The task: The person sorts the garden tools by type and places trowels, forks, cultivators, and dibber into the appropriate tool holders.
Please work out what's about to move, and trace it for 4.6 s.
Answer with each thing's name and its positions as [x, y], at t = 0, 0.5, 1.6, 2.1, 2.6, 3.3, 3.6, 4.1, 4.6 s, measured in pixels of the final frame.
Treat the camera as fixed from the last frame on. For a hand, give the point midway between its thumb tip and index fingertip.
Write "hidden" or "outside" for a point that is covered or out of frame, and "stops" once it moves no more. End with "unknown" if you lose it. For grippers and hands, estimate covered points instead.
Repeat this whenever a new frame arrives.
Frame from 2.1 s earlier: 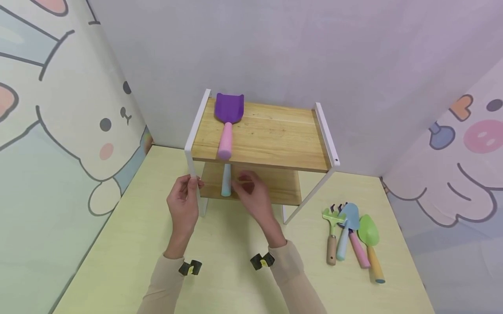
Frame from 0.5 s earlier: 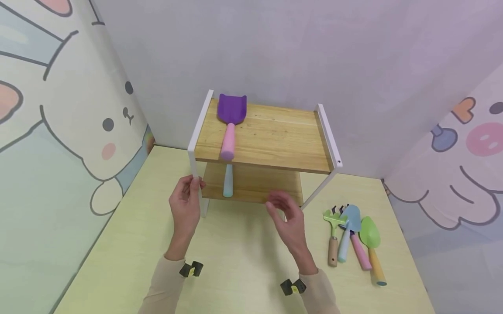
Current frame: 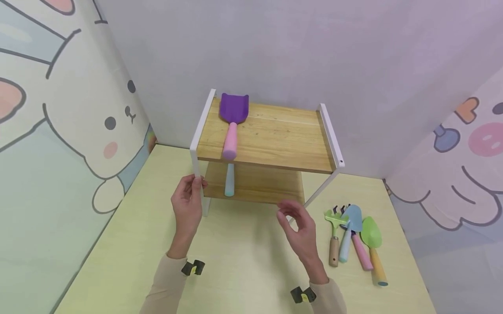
right hand: [280, 211] [293, 219] [320, 232] [328, 235] [335, 242] [335, 250] [336, 251] [332, 248] [332, 247]

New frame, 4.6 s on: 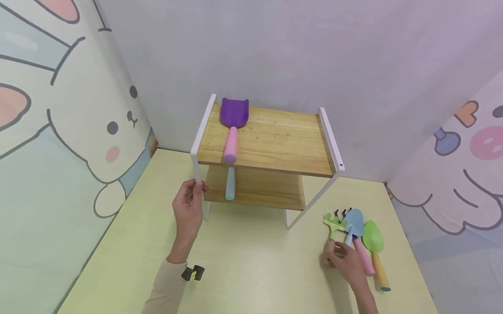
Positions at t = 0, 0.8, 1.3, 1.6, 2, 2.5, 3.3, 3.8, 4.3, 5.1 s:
green hand rake with wooden handle: [332, 238] [330, 240] [327, 242] [327, 244] [327, 246] [323, 247] [304, 240] [293, 234] [294, 222] [285, 203]
right hand: [334, 252] [330, 254] [330, 256] [330, 259] [330, 263] [326, 266] [311, 260] [299, 251] [291, 240] [282, 220]

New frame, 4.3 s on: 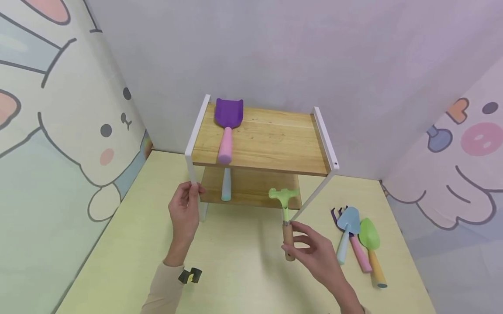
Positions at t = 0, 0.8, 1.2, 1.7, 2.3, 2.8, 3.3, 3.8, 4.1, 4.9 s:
green hand rake with wooden handle: [287, 222] [278, 203] [274, 196] [267, 188] [260, 182] [257, 178] stops
right hand: [288, 240] [278, 220] [272, 212] [266, 202] [259, 194] [255, 189] [252, 183] [255, 180] [257, 180] [263, 193]

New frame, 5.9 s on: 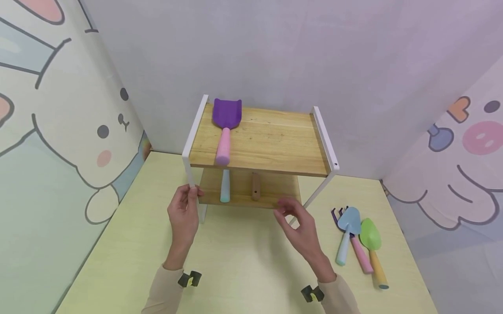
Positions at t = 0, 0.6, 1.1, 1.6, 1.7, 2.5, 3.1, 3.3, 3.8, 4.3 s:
right hand: [278, 210] [290, 220] [302, 225] [314, 227] [316, 228] [332, 234] [341, 242] [345, 244] [350, 249] [349, 247]

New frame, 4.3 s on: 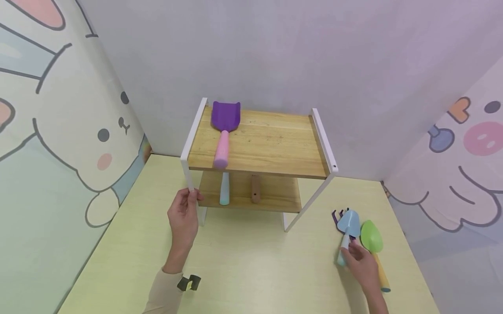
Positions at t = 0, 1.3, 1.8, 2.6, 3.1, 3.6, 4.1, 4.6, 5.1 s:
light blue trowel: [347, 235] [346, 231] [348, 230] [347, 229] [342, 229] [331, 228] [319, 218] [313, 202] [298, 184]
right hand: [350, 250] [352, 251] [354, 252] [352, 255] [351, 257] [342, 256] [334, 249] [334, 235] [322, 216]

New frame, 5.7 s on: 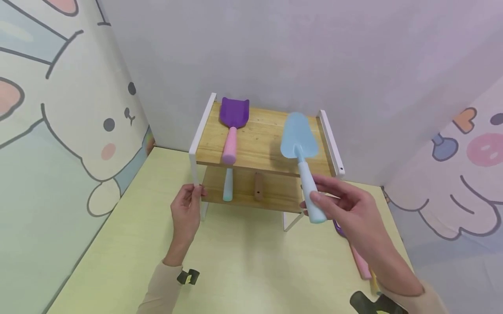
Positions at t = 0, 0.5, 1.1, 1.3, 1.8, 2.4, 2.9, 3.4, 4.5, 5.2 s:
light blue trowel: [303, 163] [294, 151] [283, 140] [281, 137] [275, 134] [271, 131] stops
right hand: [315, 188] [304, 169] [290, 153] [286, 149] [278, 143] [272, 139] [275, 140] [286, 152] [303, 191] [308, 209]

